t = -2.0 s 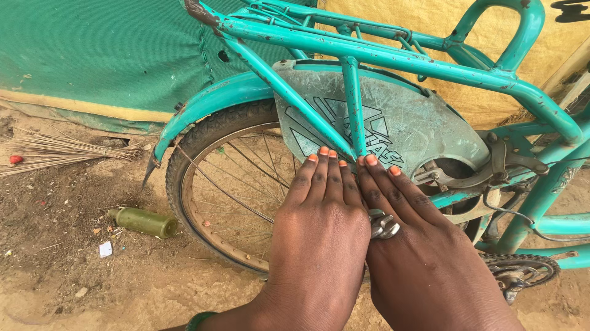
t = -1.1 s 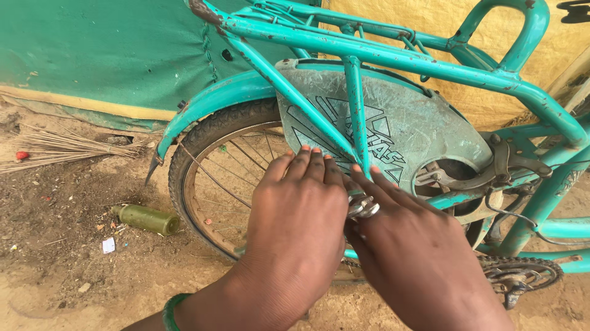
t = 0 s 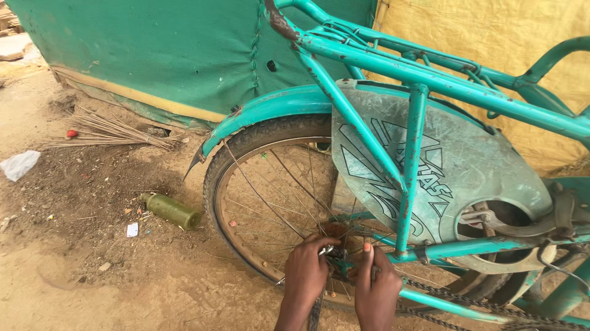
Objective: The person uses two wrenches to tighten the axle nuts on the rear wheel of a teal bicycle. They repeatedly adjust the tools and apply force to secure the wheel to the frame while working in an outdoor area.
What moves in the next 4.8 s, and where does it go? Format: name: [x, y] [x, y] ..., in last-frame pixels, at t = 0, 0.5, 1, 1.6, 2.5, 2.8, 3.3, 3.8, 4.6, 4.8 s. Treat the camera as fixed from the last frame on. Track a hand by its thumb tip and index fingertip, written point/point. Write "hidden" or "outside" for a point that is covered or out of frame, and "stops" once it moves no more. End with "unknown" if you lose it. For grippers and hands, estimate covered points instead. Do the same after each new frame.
small steel open-ended wrench: [374, 271] [367, 273] [342, 283] [351, 264] [334, 279] [330, 276] [337, 268] [346, 244] [330, 274] [326, 293]
medium steel open-ended wrench: [321, 252] [324, 256] [316, 265] [298, 258] [297, 262] [304, 269] [310, 266] [300, 262] [307, 266] [310, 258]
large steel open-ended wrench: [306, 264] [306, 268] [306, 281] [294, 264] [293, 267] [299, 273] [306, 272] [295, 267] [303, 280] [305, 278]
left hand: [316, 262]/[334, 246] [322, 263]/[336, 244] [318, 267]/[323, 250] [313, 254]/[312, 257] [310, 258]/[309, 263] [318, 266]/[313, 275] [323, 259]/[327, 263] [312, 254]/[316, 261] [304, 258]/[311, 245] [304, 253]/[307, 237]
right hand: [368, 247]/[360, 256] [367, 255]/[354, 265] [346, 286]/[335, 280] [354, 247]/[341, 268] [333, 279]/[329, 283] [324, 278]/[323, 281] [338, 259]/[330, 268] [343, 226]/[339, 252] [328, 290]/[328, 274] [330, 291]/[323, 283]

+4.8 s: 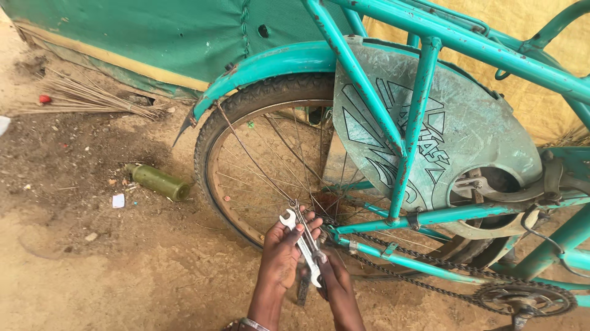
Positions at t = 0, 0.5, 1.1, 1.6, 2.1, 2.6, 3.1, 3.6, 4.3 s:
small steel open-ended wrench: [321, 263] [334, 255] [353, 245] [335, 257] [352, 261] [358, 240] [354, 222] [350, 215] hidden
medium steel open-ended wrench: [306, 230] [331, 232] [337, 226] [323, 242] [315, 234] [317, 233] [315, 213] [315, 214] hidden
large steel open-ended wrench: [302, 248] [315, 248] [305, 250] [308, 255] [308, 288] [326, 320] stops
left hand: [301, 225]/[303, 210] [326, 235]/[332, 222] [306, 223]/[316, 223] [323, 229]/[329, 228] [315, 222]/[322, 221] [310, 241]/[315, 227] [314, 215]/[316, 212] [313, 220]/[316, 216] [317, 205]/[319, 202]
right hand: [325, 261]/[317, 254] [325, 259]/[317, 264] [345, 250]/[341, 254] [330, 256]/[321, 259] [338, 256]/[335, 247] [355, 247]/[357, 233] [352, 219]/[353, 217] [350, 213]/[352, 212] [352, 205]/[350, 201]

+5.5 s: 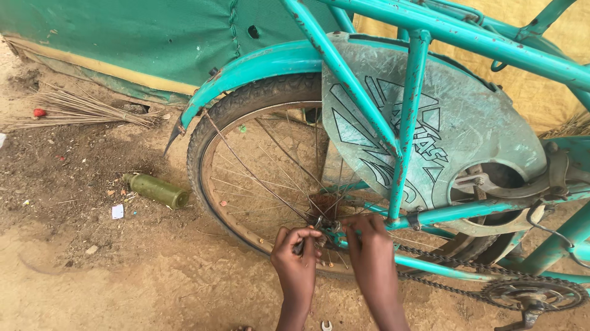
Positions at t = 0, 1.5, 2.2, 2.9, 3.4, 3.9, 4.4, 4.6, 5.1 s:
small steel open-ended wrench: [347, 230] [333, 235] [333, 249] [339, 235] [346, 238] [355, 244] [343, 237] [345, 237] [363, 235]
left hand: [311, 238]/[315, 234] [320, 247]/[322, 246] [316, 244]/[319, 246] [314, 243]/[317, 241] [315, 242]/[316, 240] [314, 242]/[315, 240] [316, 241]/[317, 239] [319, 240]/[320, 238] [318, 241]/[324, 241]
right hand: [349, 229]/[348, 223] [333, 254]/[331, 241] [329, 261]/[339, 253] [349, 236]/[344, 238] [358, 244]/[356, 241] [360, 234]/[357, 233] [350, 241]/[338, 242] [351, 241]/[338, 241] [369, 237]/[361, 230]

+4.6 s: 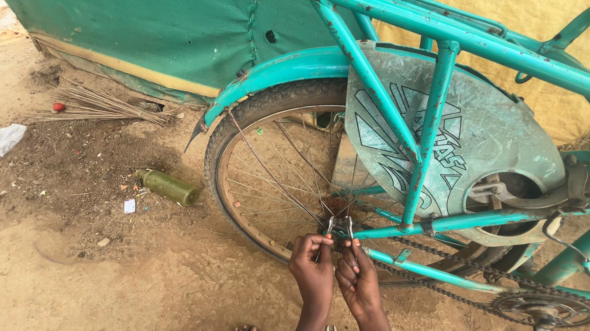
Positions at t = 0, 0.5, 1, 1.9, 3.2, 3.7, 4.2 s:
small steel open-ended wrench: [352, 241] [371, 239] [353, 245] [346, 237] [334, 236] [337, 238] [346, 243]
medium steel open-ended wrench: [326, 236] [327, 237] [328, 236] [323, 236] [307, 233] [327, 228] [320, 240]
left hand: [327, 243]/[328, 241] [326, 244]/[333, 244] [327, 242]/[331, 240] [322, 239]/[317, 236] [308, 240]/[321, 250] [323, 230]/[323, 236] [319, 240]/[311, 243]
right hand: [358, 245]/[346, 244] [377, 242]/[370, 234] [361, 246]/[356, 249] [344, 244]/[330, 249] [330, 245]/[330, 257] [337, 248]/[336, 258] [352, 245]/[351, 243]

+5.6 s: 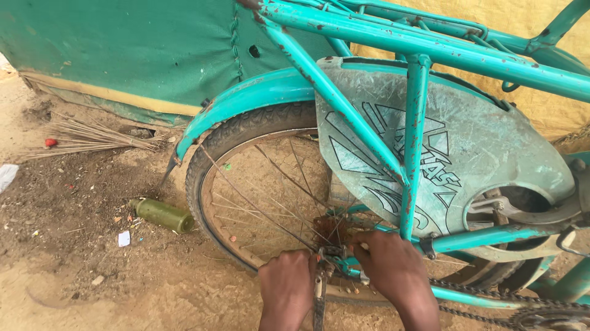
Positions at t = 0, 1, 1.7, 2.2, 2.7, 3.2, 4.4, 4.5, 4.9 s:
small steel open-ended wrench: [355, 246] [371, 261] [362, 259] [359, 286] [373, 256] [364, 255] [353, 282] [364, 281] [342, 289]
medium steel open-ended wrench: [316, 257] [314, 246] [320, 264] [318, 267] hidden hidden [313, 267] [312, 264] [312, 274]
left hand: [314, 254]/[305, 272] [280, 242]/[300, 252] [294, 245]/[311, 259] [296, 295]/[313, 291] [293, 225]/[307, 245] [302, 221]/[315, 240] [283, 251]/[302, 261] [289, 253]/[306, 262] [287, 283]/[304, 287]
right hand: [352, 245]/[349, 243] [364, 245]/[359, 260] [357, 247]/[352, 263] [357, 273]/[344, 280] [372, 238]/[359, 264] [356, 237]/[350, 263] [351, 266]/[344, 277] [358, 265]/[346, 281] [341, 293]/[335, 289]

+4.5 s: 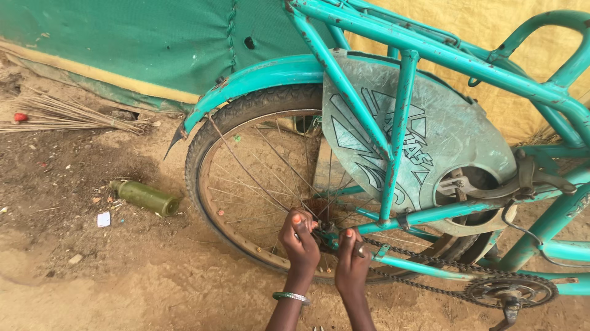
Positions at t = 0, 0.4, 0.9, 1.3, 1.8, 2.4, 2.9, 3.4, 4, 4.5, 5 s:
small steel open-ended wrench: [354, 246] [334, 255] [331, 250] [332, 249] [339, 248] [344, 215] [352, 228] [345, 243] [335, 245] [325, 235] [325, 231]
medium steel open-ended wrench: [313, 228] [314, 236] [318, 247] [316, 246] [319, 242] [314, 230] [312, 221] [310, 233] [309, 235] [306, 245] [307, 234]
left hand: [296, 217]/[307, 228] [295, 241]/[307, 247] [319, 261]/[320, 261] [326, 259]/[322, 257] [318, 251]/[325, 248] [299, 213]/[309, 217] [303, 199]/[311, 205] [301, 236]/[307, 241] [295, 242]/[300, 261] [307, 265]/[303, 274] [305, 249]/[300, 255]
right hand: [350, 232]/[338, 247] [334, 257]/[328, 256] [326, 260]/[326, 252] [325, 261]/[326, 251] [338, 243]/[330, 239] [342, 206]/[336, 216] [348, 222]/[343, 222] [352, 249]/[350, 244] [334, 246]/[335, 249] [327, 241]/[327, 243] [325, 239]/[326, 242]

